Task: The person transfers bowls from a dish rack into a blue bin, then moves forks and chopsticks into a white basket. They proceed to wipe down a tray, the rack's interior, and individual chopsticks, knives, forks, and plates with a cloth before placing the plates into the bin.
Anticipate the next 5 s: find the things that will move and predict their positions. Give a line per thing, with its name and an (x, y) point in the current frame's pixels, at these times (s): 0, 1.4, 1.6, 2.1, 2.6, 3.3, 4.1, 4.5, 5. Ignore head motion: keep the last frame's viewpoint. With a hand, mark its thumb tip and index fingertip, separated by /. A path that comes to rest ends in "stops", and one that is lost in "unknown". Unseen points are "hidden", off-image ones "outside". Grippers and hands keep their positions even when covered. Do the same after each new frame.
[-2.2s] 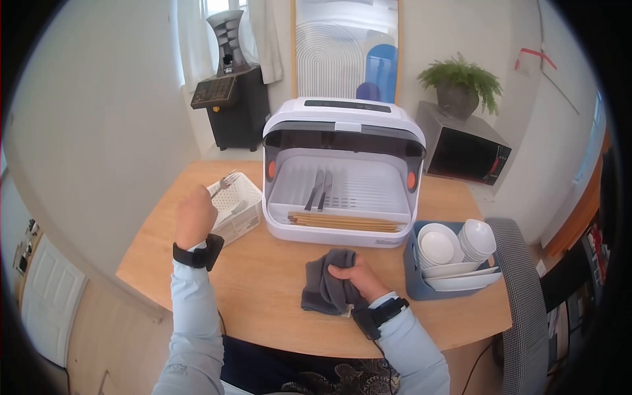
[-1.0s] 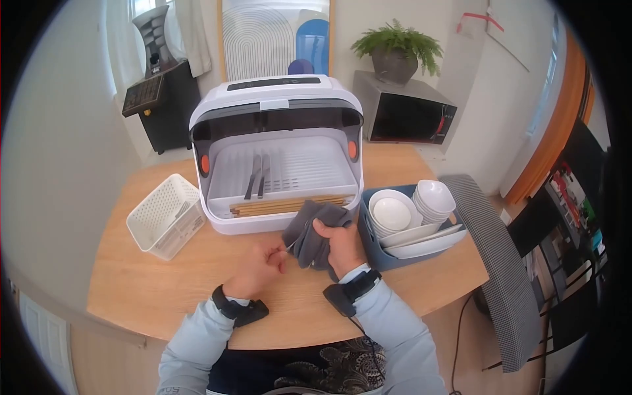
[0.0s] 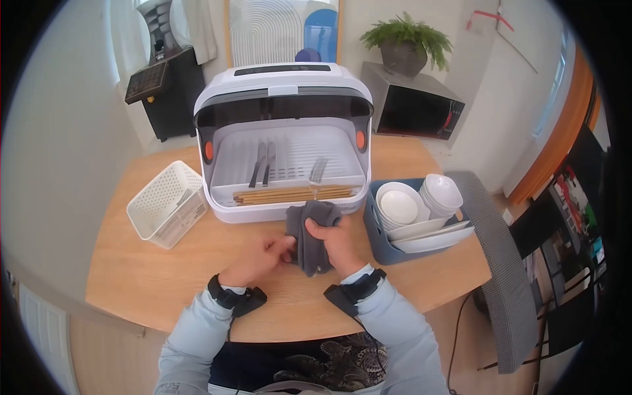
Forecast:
gray cloth: (311, 235) (297, 261) (298, 260) (298, 260) (298, 259) (299, 258) (297, 259) (302, 244) (325, 222)
metal fork: (314, 193) (236, 163) (244, 151) (251, 158) stops
metal fork: (179, 202) (179, 202) (179, 202) (179, 202) (179, 202) (176, 203) (174, 203) (172, 187) (298, 231)
left hand: (288, 238)/(291, 246) (238, 191)/(232, 196) (242, 171)/(236, 176) (253, 172)/(243, 173) (252, 168)/(247, 170) (233, 169)/(226, 168) (156, 212)/(159, 208) (154, 205)/(158, 211) (292, 236)/(293, 238)
right hand: (305, 219)/(307, 214) (286, 257)/(282, 241) stops

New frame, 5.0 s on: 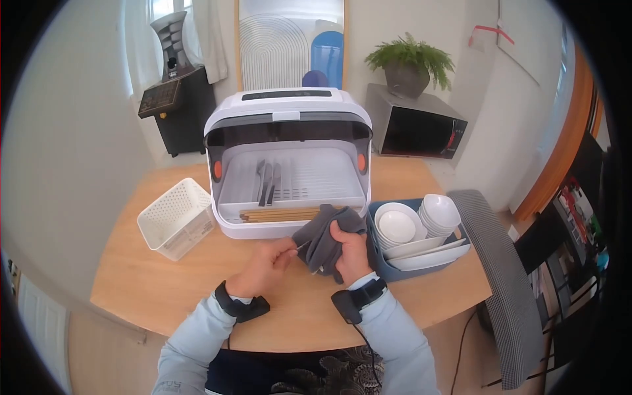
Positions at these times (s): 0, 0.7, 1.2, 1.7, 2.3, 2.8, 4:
gray cloth: (324, 240) (316, 246) (295, 274) stops
metal fork: (299, 248) (333, 215) (280, 236) (266, 219) (255, 176) (265, 161) (254, 166)
left hand: (292, 252)/(293, 253) (303, 251)/(308, 251) (273, 226)/(282, 234) (271, 227)/(278, 235) (254, 186)/(254, 193) (266, 186)/(260, 190) (253, 175)/(252, 185)
right hand: (333, 221)/(334, 211) (316, 231)/(318, 224) (285, 267)/(284, 255) (284, 268)/(283, 257) stops

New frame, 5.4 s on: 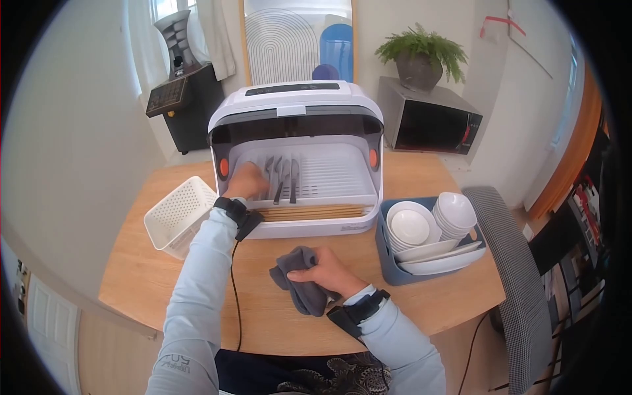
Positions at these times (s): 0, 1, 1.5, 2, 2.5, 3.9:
left hand: (268, 184)/(258, 182) (278, 182)/(271, 185) (283, 187)/(272, 190) (296, 192)/(283, 191) (284, 186)/(272, 188) (269, 188)/(264, 182)

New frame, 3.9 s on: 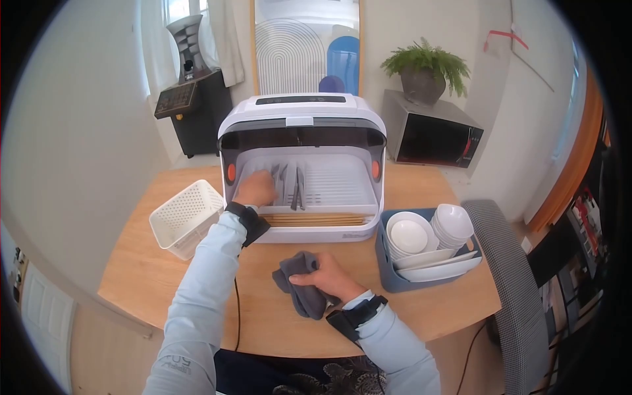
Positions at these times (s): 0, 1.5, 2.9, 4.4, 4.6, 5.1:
metal fork: (273, 175) hidden (290, 156) (282, 164) (283, 167) (269, 179)
left hand: (274, 195)/(269, 188) (284, 173)/(281, 175) (287, 158)/(281, 159) (279, 163)/(278, 169) (279, 167)/(276, 174) (272, 169)/(265, 175)

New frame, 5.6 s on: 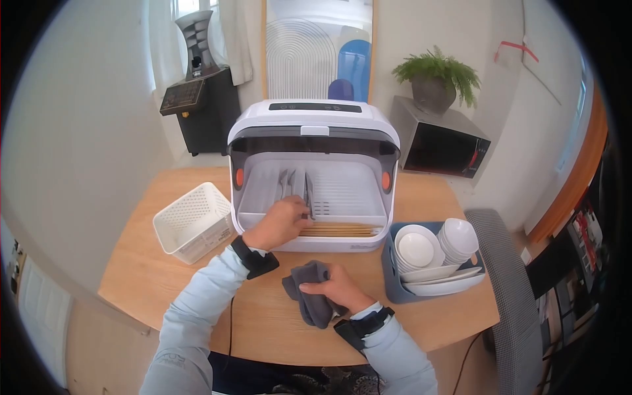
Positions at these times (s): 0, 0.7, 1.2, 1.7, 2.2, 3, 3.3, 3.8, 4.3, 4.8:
gray cloth: (310, 292) (311, 292) (310, 291) (311, 291) (311, 291) (308, 277) (302, 280) (304, 283) (314, 308) (323, 308)
left hand: (309, 223)/(308, 213) (300, 212)/(301, 208) (282, 202)/(285, 193) (300, 210)/(296, 207) (302, 209)/(295, 205) (303, 264)/(296, 262) (303, 263)/(300, 254) (292, 259)/(282, 254) (336, 275)/(332, 268) (410, 252)/(426, 243)
right hand: (302, 288)/(301, 274) (303, 285)/(302, 273) (301, 285)/(300, 273) (301, 285)/(301, 272) (301, 284)/(301, 273) (302, 279)/(309, 252) (302, 286)/(307, 253) (309, 280)/(308, 265) (312, 283)/(309, 264) (319, 286)/(318, 265)

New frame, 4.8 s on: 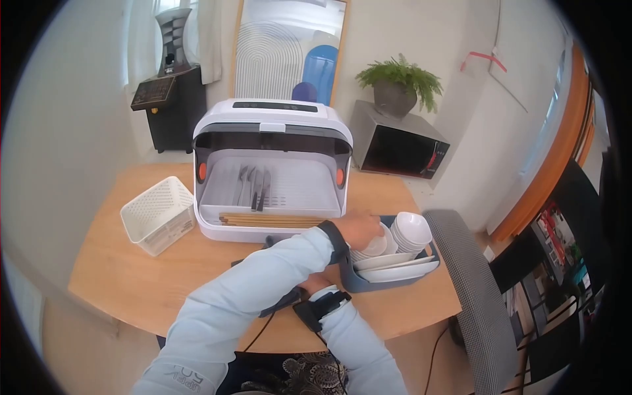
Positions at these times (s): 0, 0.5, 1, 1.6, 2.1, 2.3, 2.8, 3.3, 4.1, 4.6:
gray cloth: (281, 296) (268, 272) (270, 284) (267, 271) (270, 272) (267, 272) (272, 265) (276, 264) (273, 267) (277, 261)
small white dish: (373, 244) (374, 227) (273, 242) (253, 254) (259, 251) (252, 271) (257, 255) (261, 254) (261, 258) (238, 252)
left hand: (363, 242)/(379, 234) (372, 229)/(372, 214) (267, 233)/(274, 229) (247, 245)/(255, 247) (254, 248)/(260, 244) (249, 254)/(256, 246) (254, 258)/(260, 241) (255, 260)/(260, 246) (258, 267)/(265, 253) (224, 253)/(234, 244)
right hand: (277, 275)/(275, 255) (279, 274)/(279, 252) (273, 264)/(273, 249) (260, 266)/(261, 256) (261, 265)/(266, 254) (262, 269)/(265, 256) (263, 256)/(269, 245) (264, 258)/(269, 245) (265, 264)/(269, 252) (271, 259)/(276, 247)

